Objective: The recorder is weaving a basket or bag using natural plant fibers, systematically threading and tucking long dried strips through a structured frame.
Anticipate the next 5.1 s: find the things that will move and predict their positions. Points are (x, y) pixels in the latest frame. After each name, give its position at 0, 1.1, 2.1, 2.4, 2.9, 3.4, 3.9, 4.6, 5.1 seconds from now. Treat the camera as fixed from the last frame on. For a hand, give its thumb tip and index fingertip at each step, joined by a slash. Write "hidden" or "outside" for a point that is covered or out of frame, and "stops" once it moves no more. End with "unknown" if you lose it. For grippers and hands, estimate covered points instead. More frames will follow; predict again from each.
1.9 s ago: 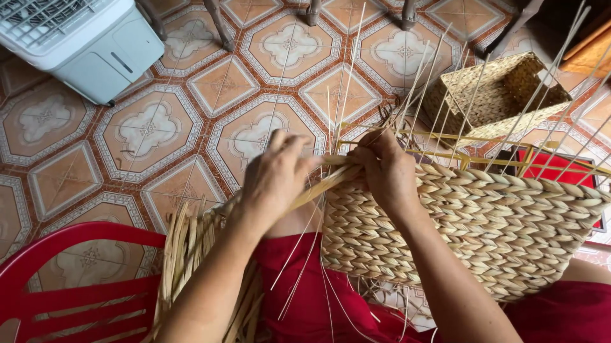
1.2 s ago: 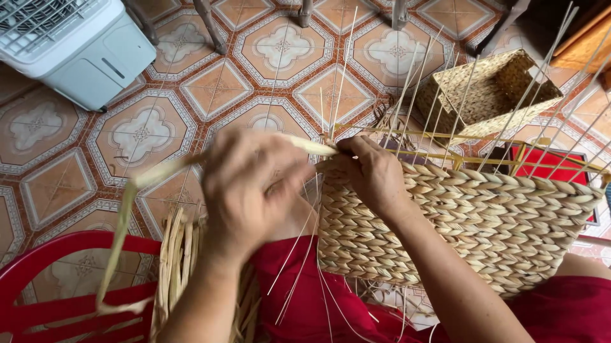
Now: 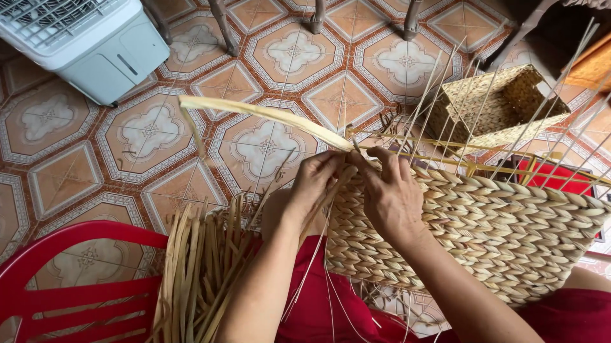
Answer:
partly woven basket on wire frame: (458, 232) (458, 230) (461, 232) (456, 232) (425, 221) (382, 208) (390, 214) (384, 212) (392, 215)
long dried fiber strip: (248, 109) (439, 116) (386, 164) (290, 137) (266, 143) (243, 166) (171, 120) (258, 76) (257, 63)
dried fiber strip: (320, 205) (321, 207) (287, 243) (287, 243) (287, 243) (287, 243) (287, 243) (291, 222) (264, 206)
left hand: (337, 158)/(343, 153) (327, 153)/(333, 159) (302, 145)/(313, 144) (253, 145)/(266, 144) (239, 135)/(243, 130) (185, 112)/(196, 115) (216, 197)/(225, 193) (320, 171)/(298, 156) (316, 150)/(323, 153)
right hand: (371, 176)/(356, 152) (377, 206)/(364, 190) (388, 206)/(374, 197) (388, 209)/(377, 199) (346, 169)/(335, 162) (347, 143)/(337, 135) (305, 160)/(310, 155) (304, 140)/(318, 134) (310, 140)/(321, 132)

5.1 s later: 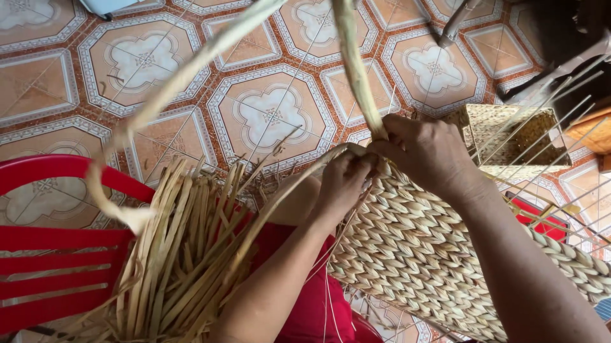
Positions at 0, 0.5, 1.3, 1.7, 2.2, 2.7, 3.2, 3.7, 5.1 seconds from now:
partly woven basket on wire frame: (444, 257) (439, 260) (442, 254) (445, 256) (444, 254) (451, 258) (454, 270) (465, 259) (470, 270)
long dried fiber strip: (346, 38) (262, 54) (283, 136) (275, 172) (272, 179) (272, 190) (266, 190) (278, 206) (534, 112)
dried fiber strip: (282, 195) (370, 161) (388, 159) (386, 156) (368, 145) (380, 159) (371, 170) hidden (363, 244)
left hand: (372, 158)/(377, 163) (374, 168)/(380, 167) (383, 172)/(382, 167) (371, 174)/(367, 167) (368, 165)/(369, 166) (364, 167)/(361, 168) (361, 168)/(355, 171) (362, 163)/(371, 152) (384, 160)/(384, 157)
right hand: (374, 146)/(386, 141) (397, 146)/(392, 145) (414, 172)/(408, 165) (404, 179)/(402, 163) (378, 164)/(391, 156) (396, 185)/(411, 175) (380, 208)/(409, 202) unknown

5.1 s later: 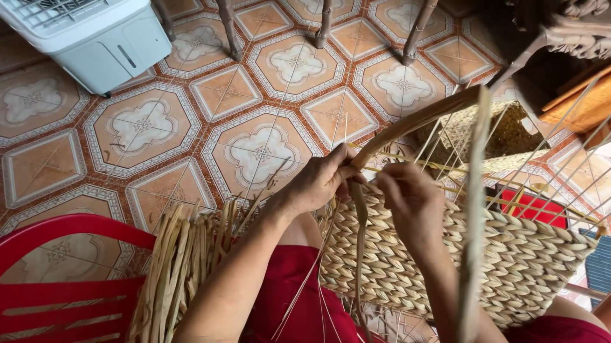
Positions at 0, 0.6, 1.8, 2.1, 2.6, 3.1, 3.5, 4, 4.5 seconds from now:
long dried fiber strip: (473, 98) (414, 196) (429, 241) (443, 253) (440, 249) (418, 184) (440, 189) (478, 188) (472, 243)
dried fiber strip: (361, 248) (367, 254) (494, 186) (491, 194) (463, 204) (573, 234) (566, 224) (415, 198) (411, 251)
left hand: (357, 165)/(356, 163) (367, 168)/(370, 170) (377, 169)/(378, 168) (395, 190)/(399, 175) (365, 167)/(366, 159) (397, 194)/(402, 179) (388, 176)/(387, 174) (380, 170)/(375, 166) (368, 174)/(372, 172)
right hand: (381, 178)/(379, 173) (432, 216)/(441, 207) (417, 190)/(413, 164) (442, 205)/(465, 184) (449, 216)/(466, 211) (434, 189)/(439, 184) (406, 182)/(411, 186) (424, 214)/(434, 193) (396, 183)/(396, 164)

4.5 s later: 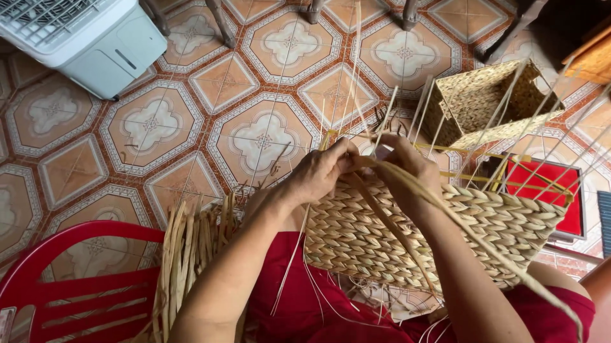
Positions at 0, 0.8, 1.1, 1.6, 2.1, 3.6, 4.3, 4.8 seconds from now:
long dried fiber strip: (458, 221) (465, 179) (406, 183) (412, 184) (492, 256) (418, 229) (500, 147) (506, 124)
dried fiber strip: (396, 233) (389, 229) (389, 229) (392, 224) (470, 215) (436, 184) (399, 178) (407, 215)
left hand: (349, 159)/(353, 157) (369, 171)/(373, 168) (379, 174)/(382, 168) (356, 164)/(350, 153) (375, 179)/(376, 170) (364, 159)/(359, 148) (380, 170)/(377, 163) (382, 165)/(383, 163)
right hand: (376, 166)/(377, 147) (413, 198)/(423, 160) (420, 191)/(428, 160) (416, 199)/(427, 188) (419, 182)/(412, 168) (446, 198)/(451, 192) (416, 186)/(409, 181) (444, 171)/(425, 175)

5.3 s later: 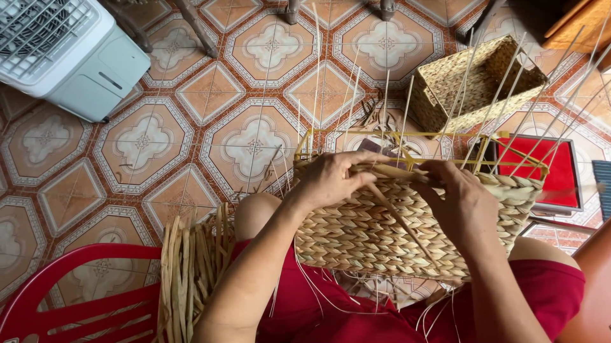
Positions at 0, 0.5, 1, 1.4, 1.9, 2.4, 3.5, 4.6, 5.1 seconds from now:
long dried fiber strip: (401, 172) (407, 179) (402, 179) (497, 259) (433, 235) (440, 225) (404, 164) (508, 181) (471, 181)
dried fiber strip: (401, 219) (412, 228) (440, 146) (390, 85) (424, 168) (434, 178) hidden (400, 175) (417, 239)
left hand: (369, 174)/(374, 167) (357, 165)/(350, 155) (380, 176)/(377, 167) (371, 166)/(373, 161) (385, 174)/(387, 167) (372, 164)/(365, 153) (381, 169)/(390, 167) (385, 161)/(386, 161) (392, 168)/(391, 171)
right hand: (415, 182)/(427, 167) (422, 194)/(436, 185) (425, 172)/(413, 156) (389, 175)/(381, 168) (432, 174)/(438, 159) (445, 196)/(448, 181) (395, 174)/(410, 172) (416, 170)/(409, 174) (415, 187)/(404, 179)

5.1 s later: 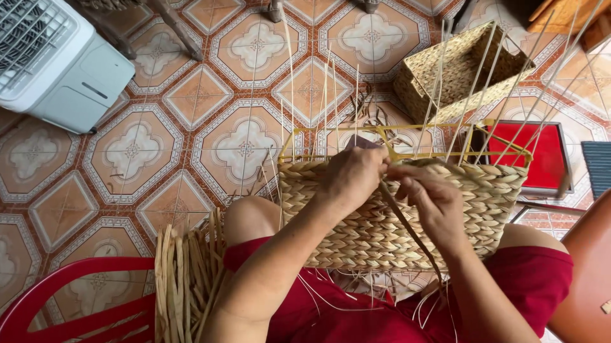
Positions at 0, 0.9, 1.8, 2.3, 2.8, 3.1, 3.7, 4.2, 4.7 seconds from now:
long dried fiber strip: (458, 173) (449, 225) stops
dried fiber strip: (412, 233) (393, 206) (392, 175) (399, 167) (397, 171) (413, 162) (414, 156) (414, 159) (431, 159)
left hand: (384, 164)/(383, 166) (384, 164)/(379, 151) (390, 188)/(380, 179) (387, 184)/(381, 181) (391, 186)/(386, 178) (379, 176)/(371, 178) (367, 156)/(361, 146) (381, 162)/(371, 157) (381, 163)/(370, 139)
right hand: (406, 182)/(395, 175) (412, 231)/(418, 214) (396, 163)/(388, 151) (406, 159)/(391, 157) (400, 168)/(391, 169) (413, 159)/(412, 164) (415, 159)/(408, 161) (425, 153)/(417, 155) (425, 145)/(420, 148)

